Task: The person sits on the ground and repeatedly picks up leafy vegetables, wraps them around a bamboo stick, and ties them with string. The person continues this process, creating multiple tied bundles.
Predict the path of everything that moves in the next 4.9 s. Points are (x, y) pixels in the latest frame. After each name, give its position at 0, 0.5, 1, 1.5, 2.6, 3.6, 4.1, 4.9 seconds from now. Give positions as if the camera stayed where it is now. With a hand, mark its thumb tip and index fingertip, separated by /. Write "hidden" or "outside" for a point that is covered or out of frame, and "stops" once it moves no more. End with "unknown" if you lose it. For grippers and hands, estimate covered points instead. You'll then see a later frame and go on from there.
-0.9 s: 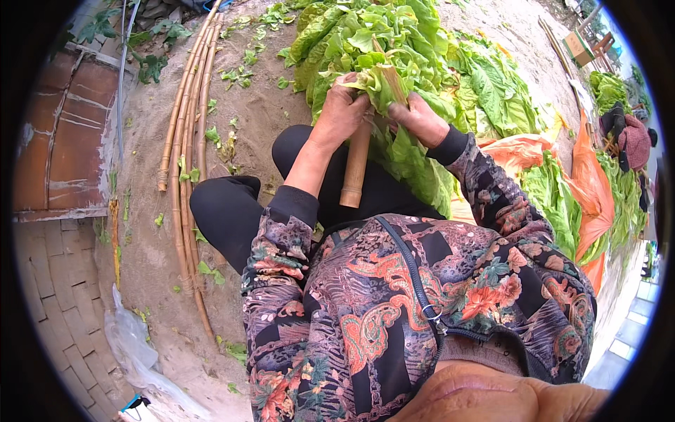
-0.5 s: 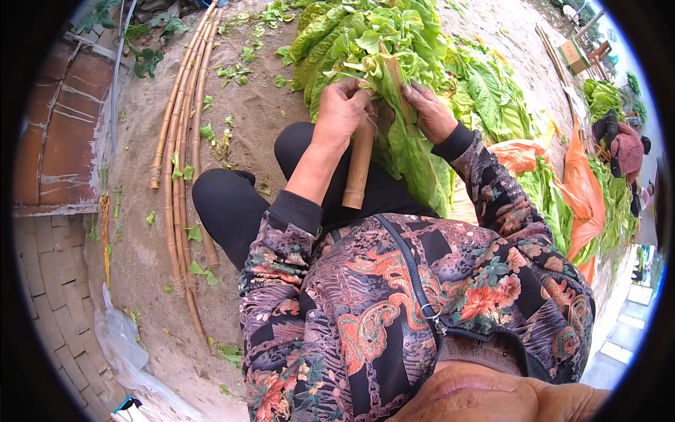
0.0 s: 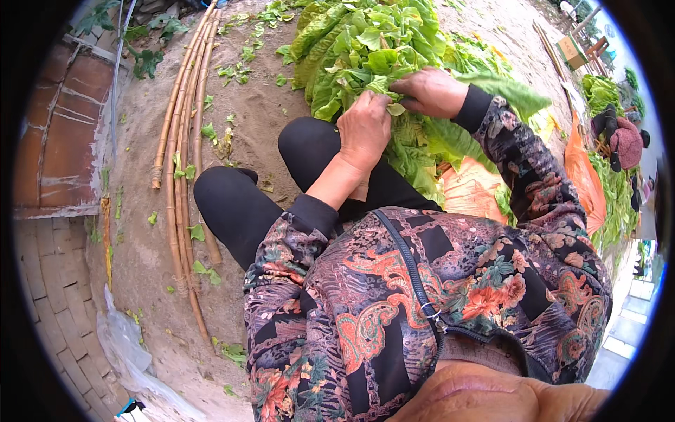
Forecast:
bunch of large green leaves: (464, 90) (446, 35) (445, 49) (432, 62) (429, 150) (413, 137) (420, 127) (427, 142)
left hand: (385, 111)/(387, 103) (378, 98)/(380, 99) (375, 98)/(375, 100) (372, 113)/(376, 102) (364, 110)/(361, 103) (370, 99)/(367, 91) (363, 88)/(376, 88) (355, 94)/(370, 97)
right hand: (405, 105)/(393, 88) (411, 94)/(395, 83) (412, 100)/(392, 86) (414, 92)/(400, 91) (390, 91)/(388, 101) (409, 172)/(428, 137) (458, 156)/(450, 136) (545, 158)/(552, 143)

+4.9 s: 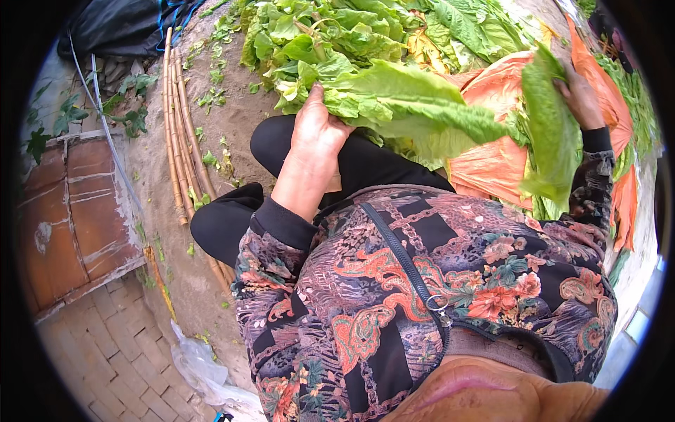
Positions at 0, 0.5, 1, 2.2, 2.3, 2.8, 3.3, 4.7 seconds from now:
bamboo pole strung with green leaves: (311, 37) (311, 37) (311, 37) (312, 48) (335, 38) (374, 32) (310, 22) outside
bunch of large green leaves: (406, 103) (404, 96) (404, 96) (402, 111) (409, 129) hidden hidden hidden
large green leaf: (551, 127) (323, 171) (265, 200) (269, 105) (282, 101) (345, 111) (309, 112) (145, 92)
left hand: (315, 80)/(335, 75) (302, 82)/(301, 87) (276, 100)/(277, 84) (293, 135)/(266, 117) (273, 146)/(261, 136) (340, 205)/(345, 207) (400, 218)/(383, 209) (173, 320)/(172, 305)
right hand: (555, 79)/(557, 59) (321, 181)/(308, 150) (304, 140)/(297, 116) (333, 97)/(340, 94) (366, 95)/(362, 91) (461, 148)/(442, 130) (404, 141)/(387, 127) outside

